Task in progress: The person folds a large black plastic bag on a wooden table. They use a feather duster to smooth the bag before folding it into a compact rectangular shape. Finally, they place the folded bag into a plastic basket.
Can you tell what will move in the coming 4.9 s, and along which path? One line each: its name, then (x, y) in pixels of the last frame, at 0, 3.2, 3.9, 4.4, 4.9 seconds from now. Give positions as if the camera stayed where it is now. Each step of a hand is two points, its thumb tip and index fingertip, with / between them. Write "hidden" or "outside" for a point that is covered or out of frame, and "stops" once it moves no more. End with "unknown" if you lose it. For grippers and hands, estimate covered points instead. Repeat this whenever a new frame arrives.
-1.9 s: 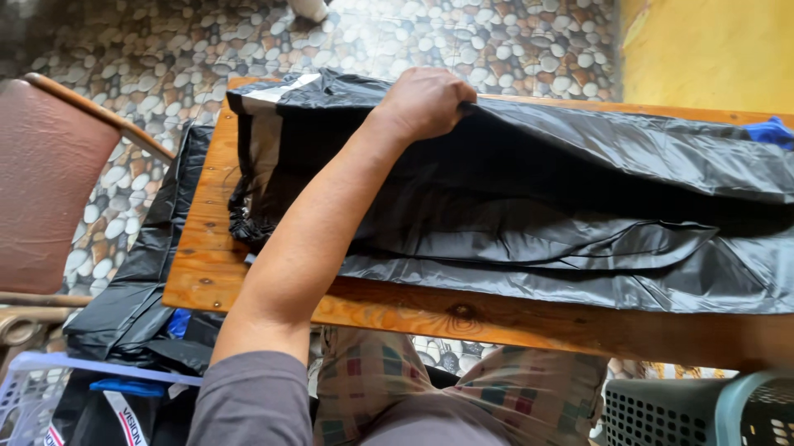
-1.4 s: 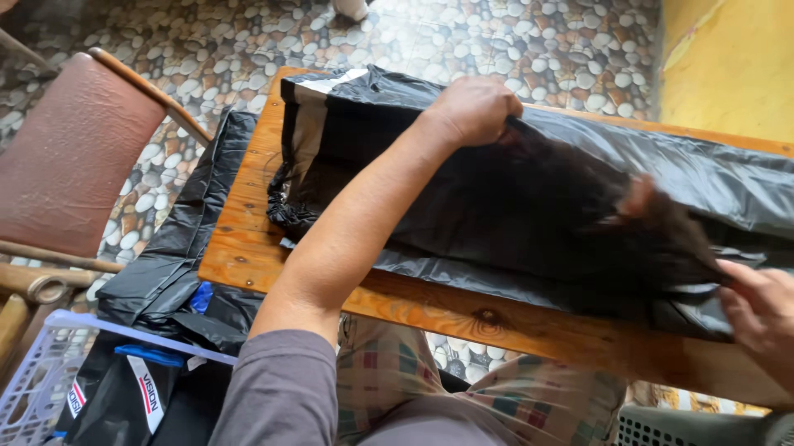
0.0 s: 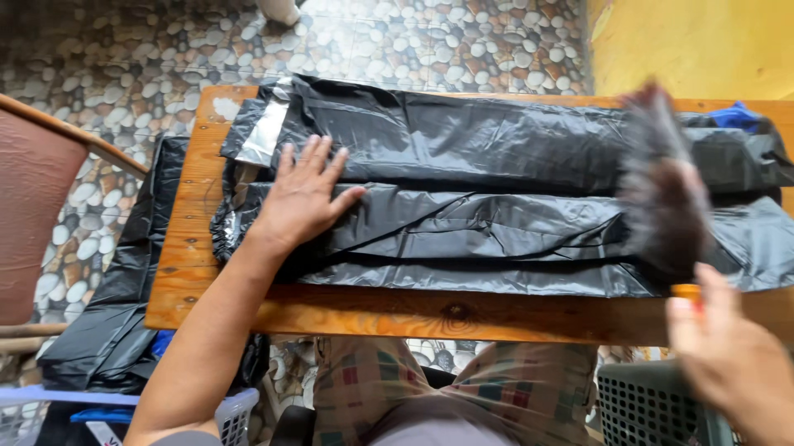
large black plastic bag: (496, 188) (493, 191) (505, 192) (501, 194) (507, 150)
feather duster with orange handle: (667, 211) (753, 160) (626, 206) (579, 226) (633, 218)
left hand: (363, 190)/(346, 149) (288, 122)/(276, 116) (287, 138)/(276, 118) (421, 297)/(429, 254) (419, 131)/(406, 138)
right hand: (683, 302)/(704, 271) (732, 271)/(784, 230) (644, 301)/(655, 272) (628, 335)/(637, 283) unknown

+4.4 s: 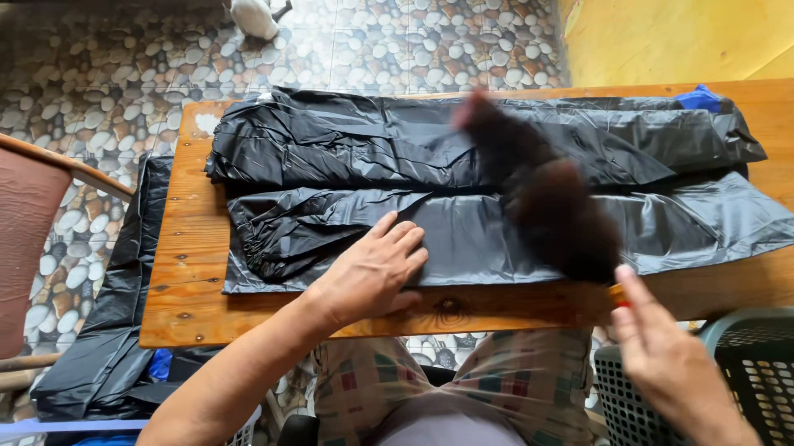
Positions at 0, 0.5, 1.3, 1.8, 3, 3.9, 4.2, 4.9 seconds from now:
large black plastic bag: (484, 192) (485, 149) (479, 144) (481, 141) (463, 151) (458, 200) (452, 193) (458, 190)
feather duster with orange handle: (561, 217) (611, 206) (702, 187) (426, 184) outside stops
left hand: (414, 299)/(419, 256) (399, 137)/(387, 144) (319, 149)/(289, 115) (287, 146)/(265, 122) (358, 126)/(337, 99) (533, 165)/(510, 139) (527, 161)/(510, 138) (510, 155)/(518, 141)

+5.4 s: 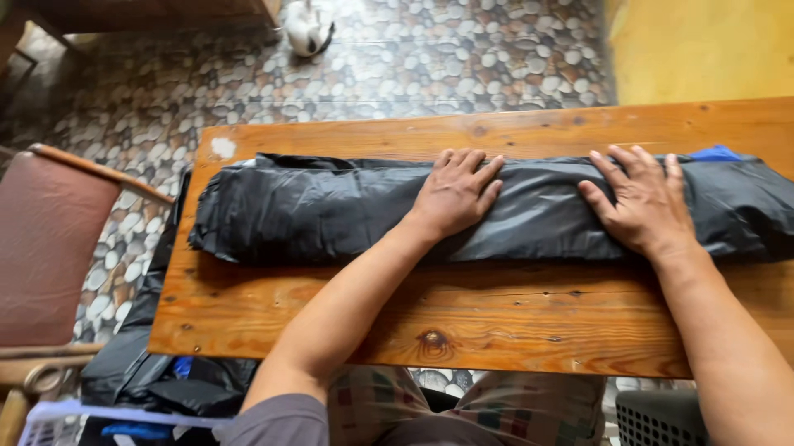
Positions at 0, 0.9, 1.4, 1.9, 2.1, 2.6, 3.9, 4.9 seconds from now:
large black plastic bag: (496, 211) (469, 217) (470, 215) (448, 213) (445, 217) (425, 215) (431, 215) (456, 212)
left hand: (498, 186)/(499, 159) (295, 177)/(284, 155) (287, 172)/(285, 156) (287, 173)/(285, 155) (286, 172)/(284, 155) (271, 162)/(265, 148) (227, 228)/(204, 232) (273, 247)/(257, 203)

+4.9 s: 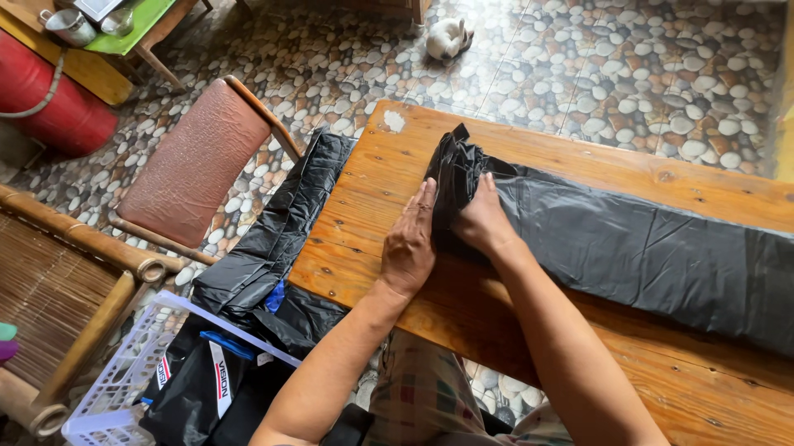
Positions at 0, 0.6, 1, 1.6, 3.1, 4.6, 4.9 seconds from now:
large black plastic bag: (620, 250) (638, 255) (646, 256) (646, 257) (673, 267) (726, 281) (725, 283)
left hand: (422, 228)/(432, 183) (438, 245)/(446, 195) (484, 219)/(470, 184) (486, 221)/(471, 184) (485, 226)/(459, 203) (502, 257)/(519, 213) (493, 262)/(513, 216)
right hand: (455, 214)/(469, 175) (457, 226)/(458, 194) (476, 224)/(472, 186) (487, 219)/(481, 187) (495, 222)/(499, 186) (546, 225)/(570, 237) (557, 233)/(596, 195)

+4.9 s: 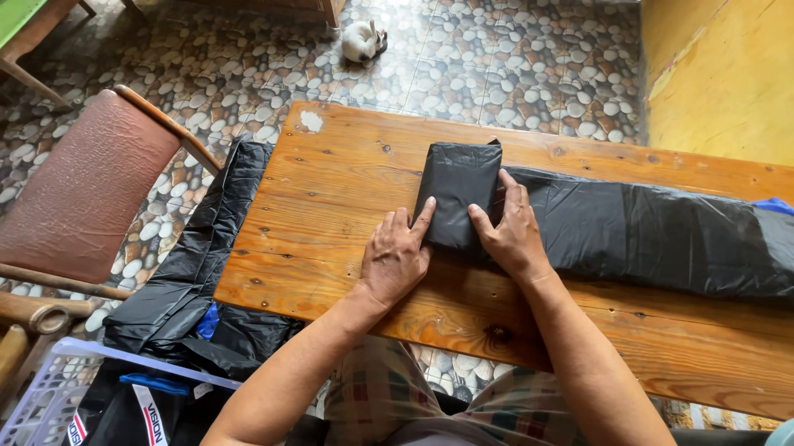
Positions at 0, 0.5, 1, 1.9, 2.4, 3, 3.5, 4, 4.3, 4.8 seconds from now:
large black plastic bag: (608, 230) (618, 228) (615, 226) (612, 228) (603, 232) (596, 228) (592, 231) (602, 228) (612, 230) (617, 226)
left hand: (421, 245)/(432, 199) (447, 227)/(449, 187) (475, 206)/(475, 178) (491, 207)/(501, 174) (506, 212)/(497, 178) (507, 211)/(497, 178) (504, 210)/(497, 175) (505, 211)/(498, 174) (505, 208)/(498, 175) (498, 176)/(489, 145)
right hand: (473, 208)/(501, 170) (472, 213)/(485, 181) (478, 210)/(487, 179) (540, 219)/(550, 190) (630, 216)/(642, 191) (786, 199)/(758, 182) outside/(758, 203) outside (638, 200)/(645, 179) (477, 246)/(486, 213)

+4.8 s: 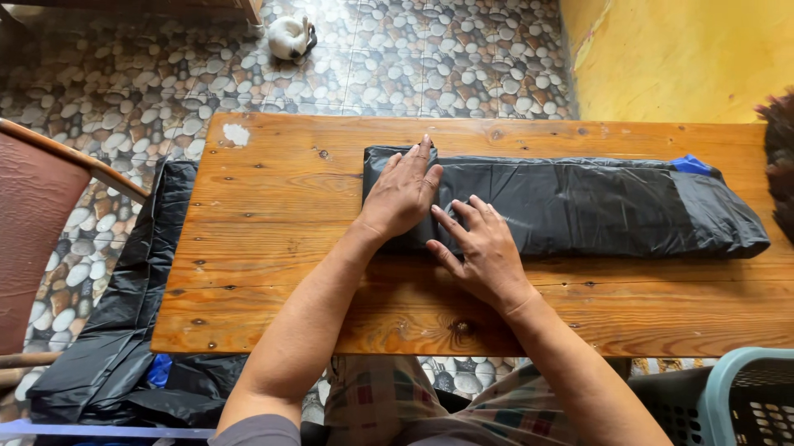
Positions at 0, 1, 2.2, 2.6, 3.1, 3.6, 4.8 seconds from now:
large black plastic bag: (558, 206) (568, 203) (600, 203) (599, 199) (602, 200) (596, 195) (597, 205)
left hand: (440, 170)/(427, 138) (406, 170)/(379, 171) (487, 260)/(482, 184) (482, 259)/(478, 188) (479, 263)/(474, 192) (488, 271)/(473, 193) (530, 215)/(522, 185)
right hand: (429, 244)/(433, 209) (443, 238)/(439, 210) (508, 212)/(520, 182) (491, 192)/(498, 161) (472, 183)/(481, 153) (467, 188)/(479, 158) (565, 189)/(576, 166)

